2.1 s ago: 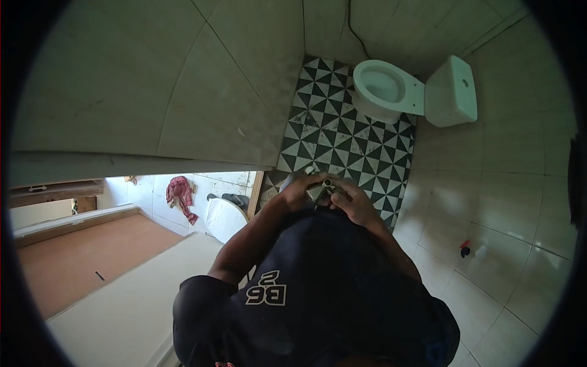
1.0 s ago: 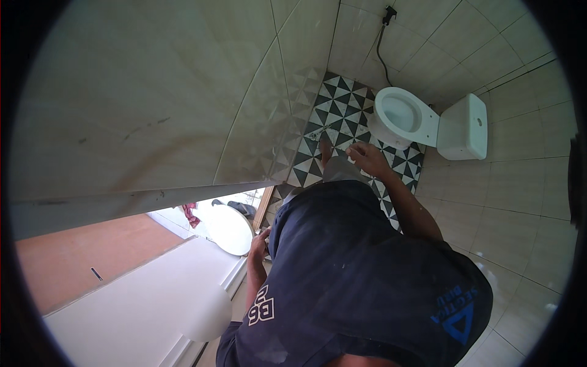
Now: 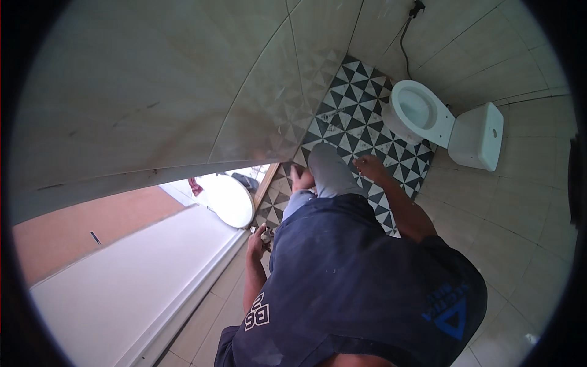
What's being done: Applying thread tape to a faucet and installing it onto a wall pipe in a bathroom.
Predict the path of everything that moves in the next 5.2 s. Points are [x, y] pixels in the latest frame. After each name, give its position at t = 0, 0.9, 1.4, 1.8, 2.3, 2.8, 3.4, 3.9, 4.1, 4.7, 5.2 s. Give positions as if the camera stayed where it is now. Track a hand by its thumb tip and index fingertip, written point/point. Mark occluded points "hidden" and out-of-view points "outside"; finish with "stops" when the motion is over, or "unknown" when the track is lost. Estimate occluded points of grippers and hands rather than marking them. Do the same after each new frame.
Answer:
metal two-way faucet: [264, 234] [262, 222] [269, 228] [268, 222] [308, 197] [352, 168] [412, 176] [455, 169] [466, 186] [482, 251] [477, 241]
left hand: [263, 223]/[270, 231] [265, 205]/[266, 214] [274, 215]/[274, 226] [277, 217]/[277, 225] [286, 191]/[283, 197] [357, 176]/[348, 175] [421, 180]/[414, 177] [457, 179]/[451, 173] [469, 193]/[462, 189] [485, 256]/[477, 257] [480, 246]/[472, 247]
right hand: [354, 162]/[359, 167] [373, 176]/[375, 185] [379, 174]/[380, 183] [379, 169]/[381, 177] [393, 204]/[388, 212] [436, 291]/[437, 273] [448, 277]/[444, 291] [449, 282]/[445, 281] [448, 283]/[441, 288] [450, 280]/[446, 290] [449, 276]/[444, 285]

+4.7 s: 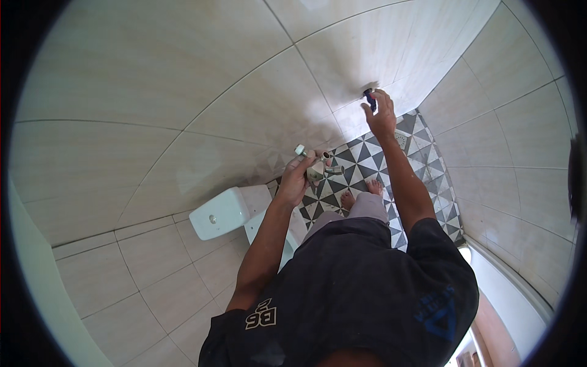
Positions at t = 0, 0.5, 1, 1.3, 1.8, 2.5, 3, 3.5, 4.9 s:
metal two-way faucet: [316, 168] [316, 180] [326, 186] [330, 184] [374, 141] [398, 118] [404, 114] [400, 125] [394, 113]
left hand: [312, 152]/[325, 153] [312, 165]/[325, 167] [324, 171]/[334, 175] [327, 169]/[337, 173] [366, 128]/[373, 136] [383, 105]/[390, 118] [397, 115]/[397, 123] [389, 116]/[393, 127] [367, 110]/[350, 103]
right hand: [366, 103]/[380, 92] [363, 105]/[376, 96] [370, 94]/[363, 100] [364, 109]/[380, 96] [371, 151]/[380, 133] [393, 120]/[398, 111] [400, 112]/[403, 113] [407, 110]/[400, 117] [398, 98]/[391, 104]

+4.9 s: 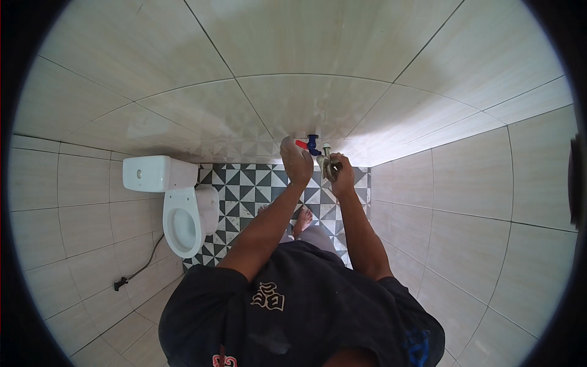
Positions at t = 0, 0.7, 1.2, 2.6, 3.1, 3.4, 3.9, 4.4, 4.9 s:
metal two-way faucet: [329, 165] [340, 185] [340, 176] [321, 136] [320, 135] [321, 134] [315, 139] [316, 145] [317, 152]
blue plastic tap with red handle: [310, 145] [313, 146] [312, 140] [312, 156] [293, 159] [292, 152] [289, 154] [295, 142] [295, 139]
left hand: [307, 150]/[295, 136] [305, 140]/[325, 145] [311, 133]/[302, 139] [296, 143]/[304, 143] [306, 136]/[304, 140] [309, 132]/[306, 132] [303, 136]/[310, 137] [312, 135]/[315, 142] [315, 135]/[318, 139]
right hand: [341, 155]/[332, 156] [353, 175]/[345, 176] [355, 164]/[344, 168] [313, 136]/[318, 133] [313, 135]/[321, 133] [311, 134]/[317, 131] [318, 133]/[315, 136] [322, 138]/[315, 139] [321, 140]/[314, 140]

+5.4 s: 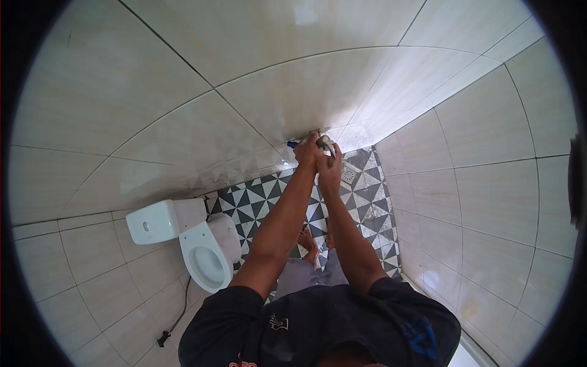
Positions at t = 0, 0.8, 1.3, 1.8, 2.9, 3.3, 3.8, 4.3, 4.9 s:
metal two-way faucet: [326, 145] [320, 147] [321, 148] [320, 147] [310, 147] [310, 145] [311, 146] [315, 148] [319, 147]
blue plastic tap with red handle: [293, 145] [304, 154] [292, 217] [305, 225] stops
left hand: [315, 132]/[318, 134] [308, 138]/[312, 144] [295, 212]/[293, 211] [301, 142]/[309, 143] [310, 133]/[313, 134] [305, 133]/[315, 134] [299, 137]/[311, 138] [298, 140]/[319, 142] [311, 137]/[316, 135]
right hand: [328, 149]/[332, 143] [327, 146]/[321, 149] [329, 147]/[323, 150] [328, 148]/[320, 149] [315, 160]/[322, 155] [320, 157]/[319, 153] [331, 155]/[318, 156] [330, 157]/[317, 159] [329, 151]/[332, 144]

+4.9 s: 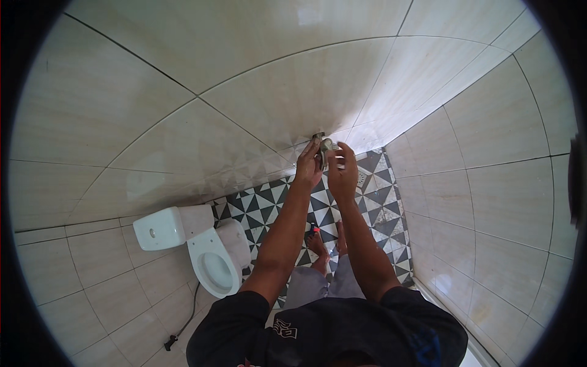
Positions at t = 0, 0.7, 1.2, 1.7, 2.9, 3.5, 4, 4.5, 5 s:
left hand: [316, 140]/[321, 137] [303, 141]/[318, 139] [305, 145]/[308, 145] [328, 149]/[322, 138] [269, 260]/[268, 259] [221, 218]/[221, 218] [222, 215]/[222, 215] [227, 211]/[227, 210] [224, 213]/[223, 212]
right hand: [335, 154]/[339, 146] [341, 145]/[334, 146] [330, 150]/[333, 149] [336, 147]/[327, 147] [313, 155]/[324, 143] [320, 158]/[334, 142] [314, 151]/[332, 136] [323, 160]/[349, 154] [333, 148]/[327, 146]

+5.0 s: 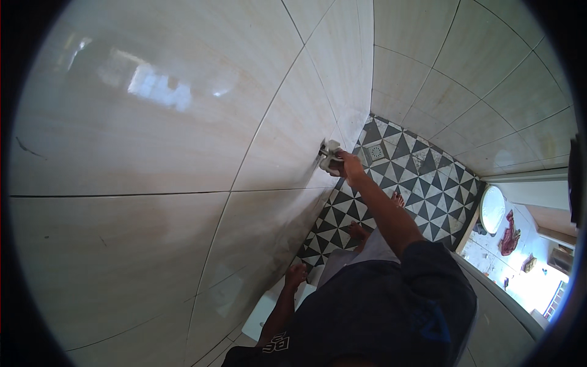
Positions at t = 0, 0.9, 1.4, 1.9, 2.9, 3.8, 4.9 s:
left hand: [306, 265]/[305, 266] [309, 263]/[309, 264] [315, 254]/[314, 255] [315, 261]/[315, 261] [311, 265]/[311, 266] [316, 266]/[315, 268] [318, 258]/[317, 259]

